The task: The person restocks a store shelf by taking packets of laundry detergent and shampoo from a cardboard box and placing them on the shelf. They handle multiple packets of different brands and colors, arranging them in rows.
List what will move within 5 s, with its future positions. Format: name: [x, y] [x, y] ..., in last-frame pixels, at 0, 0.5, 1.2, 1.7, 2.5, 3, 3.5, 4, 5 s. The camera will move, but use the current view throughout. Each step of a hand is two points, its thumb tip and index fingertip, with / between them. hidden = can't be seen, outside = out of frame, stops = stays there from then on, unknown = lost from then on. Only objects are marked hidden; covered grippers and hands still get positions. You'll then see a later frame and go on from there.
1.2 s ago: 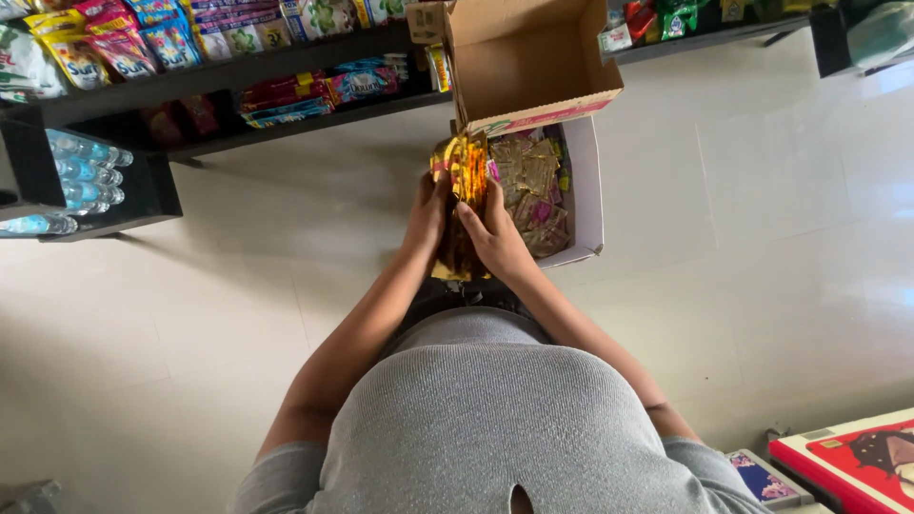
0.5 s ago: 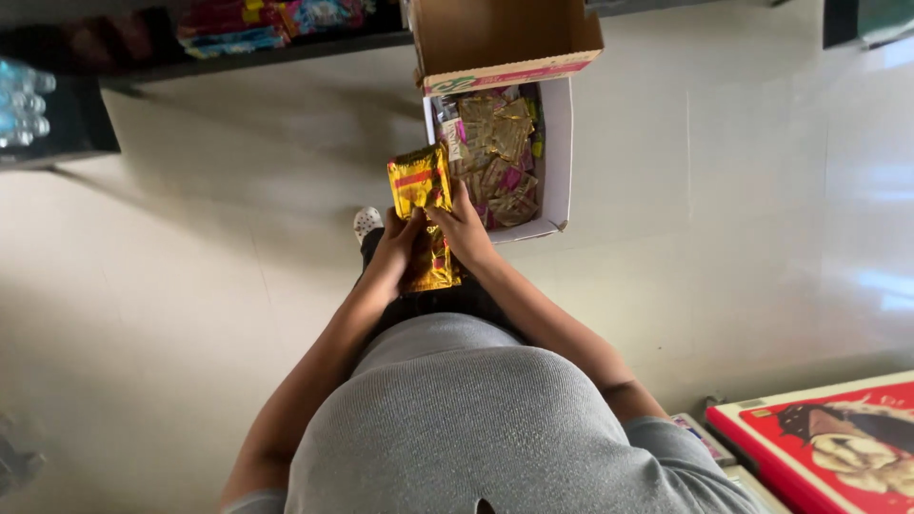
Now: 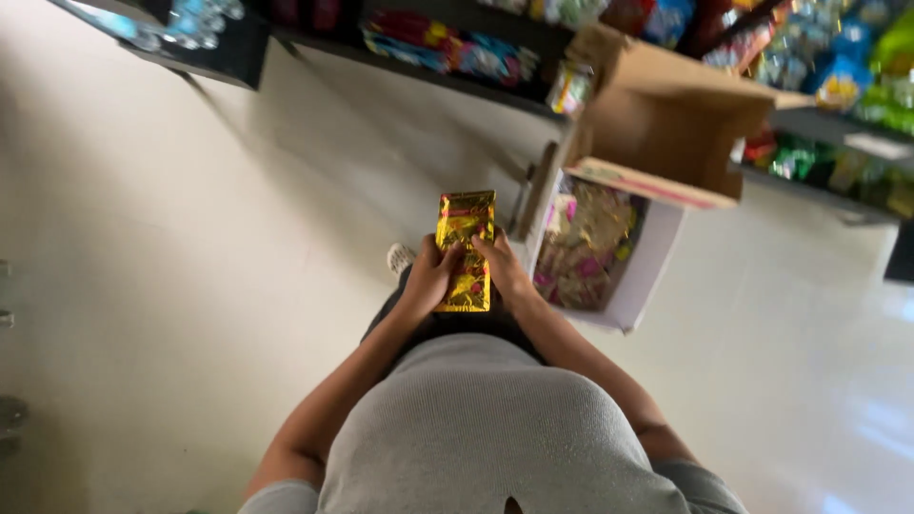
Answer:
stack of gold sachets: [464, 250] [307, 219] [47, 62] outside outside outside outside outside outside
left hand: [456, 244]/[447, 246] [308, 220]/[302, 219] [34, 60]/[55, 49] outside outside outside outside outside outside
right hand: [475, 239]/[472, 227] [330, 216]/[343, 206] [84, 62]/[83, 33] outside outside outside outside outside outside

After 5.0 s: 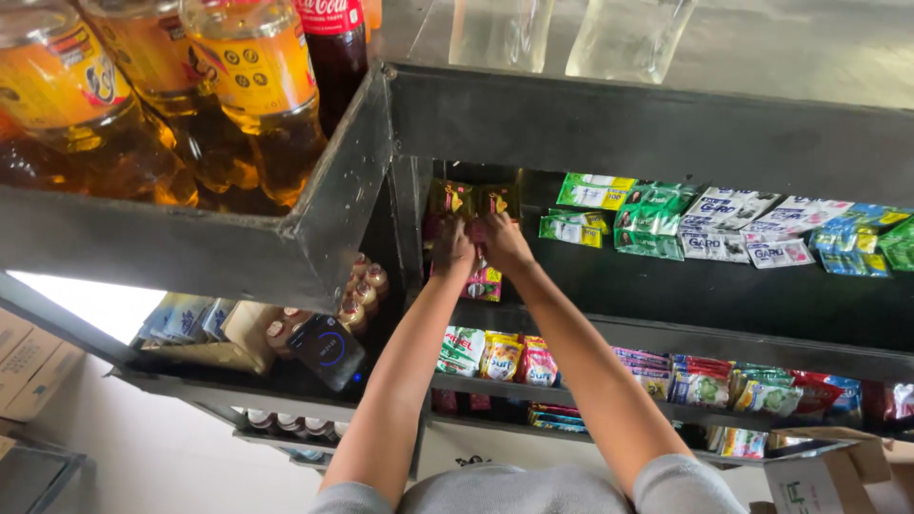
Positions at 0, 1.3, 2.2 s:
left hand: [471, 231]/[465, 214] outside outside
right hand: [482, 244]/[476, 223] outside outside

